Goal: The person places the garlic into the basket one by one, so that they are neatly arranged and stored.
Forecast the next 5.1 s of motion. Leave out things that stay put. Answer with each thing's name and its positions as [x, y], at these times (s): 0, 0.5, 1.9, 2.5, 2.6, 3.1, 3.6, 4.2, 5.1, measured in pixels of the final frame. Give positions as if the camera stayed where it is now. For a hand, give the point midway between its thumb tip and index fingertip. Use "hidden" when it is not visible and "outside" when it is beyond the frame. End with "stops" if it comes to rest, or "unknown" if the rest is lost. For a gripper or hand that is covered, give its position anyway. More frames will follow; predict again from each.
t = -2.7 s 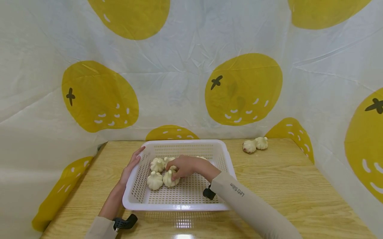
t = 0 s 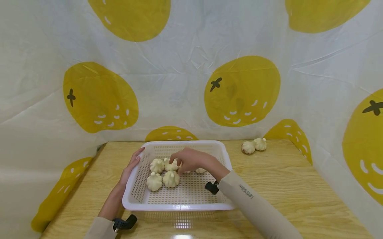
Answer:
right hand: [177, 170] [183, 163] [229, 140] [249, 140] [251, 141] [256, 143] [256, 144] [252, 148] [252, 151]

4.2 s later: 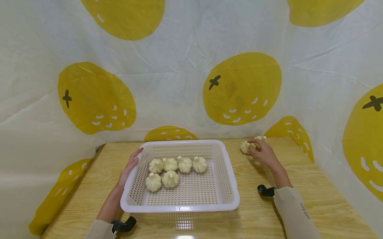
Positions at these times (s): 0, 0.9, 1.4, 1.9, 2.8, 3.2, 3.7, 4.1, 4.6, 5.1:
white garlic bulb: [247, 148] [248, 153] [248, 156] [248, 156] [249, 154] [249, 151] [249, 149] [249, 147] stops

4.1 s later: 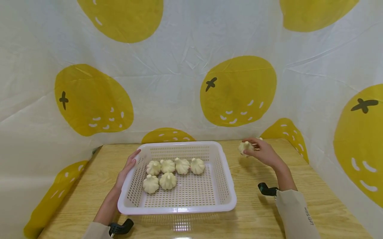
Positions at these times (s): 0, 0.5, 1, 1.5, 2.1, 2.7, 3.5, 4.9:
white garlic bulb: [245, 149] [245, 147] [243, 147] [241, 145] [236, 145] [230, 145] [218, 147] [189, 157]
right hand: [247, 147] [246, 145] [245, 144] [242, 144] [236, 145] [231, 145] [219, 148] [187, 157]

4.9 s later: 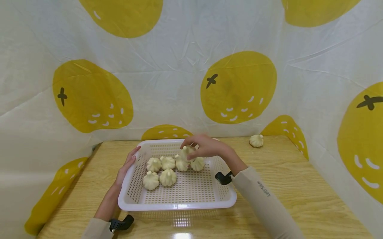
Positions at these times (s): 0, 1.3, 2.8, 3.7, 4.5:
white garlic bulb: [189, 154] [187, 172] [187, 177] stops
right hand: [187, 155] [187, 174] [187, 178] [186, 176] [188, 174]

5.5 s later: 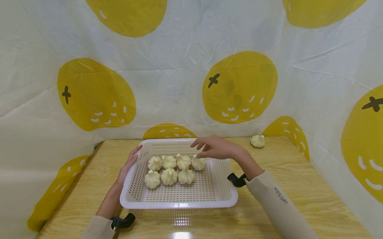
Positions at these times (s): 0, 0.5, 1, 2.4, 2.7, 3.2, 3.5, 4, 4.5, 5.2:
white garlic bulb: [257, 141] [257, 141] [257, 141] [257, 141] [257, 141] [257, 143] [257, 145] [256, 146] [254, 145] [250, 145]
right hand: [197, 153] [221, 140] [244, 135] [265, 137] [263, 136] [261, 141] [260, 142] [260, 142] [258, 142] [254, 141]

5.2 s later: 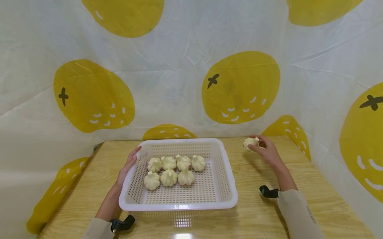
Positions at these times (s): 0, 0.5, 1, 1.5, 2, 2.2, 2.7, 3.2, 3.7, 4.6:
white garlic bulb: [251, 144] [247, 143] [244, 142] [242, 141] [239, 140] [238, 141] [234, 142] [229, 144] [223, 149] [212, 156]
right hand: [254, 141] [251, 139] [248, 139] [244, 138] [242, 138] [240, 139] [237, 140] [231, 144] [226, 148] [213, 155]

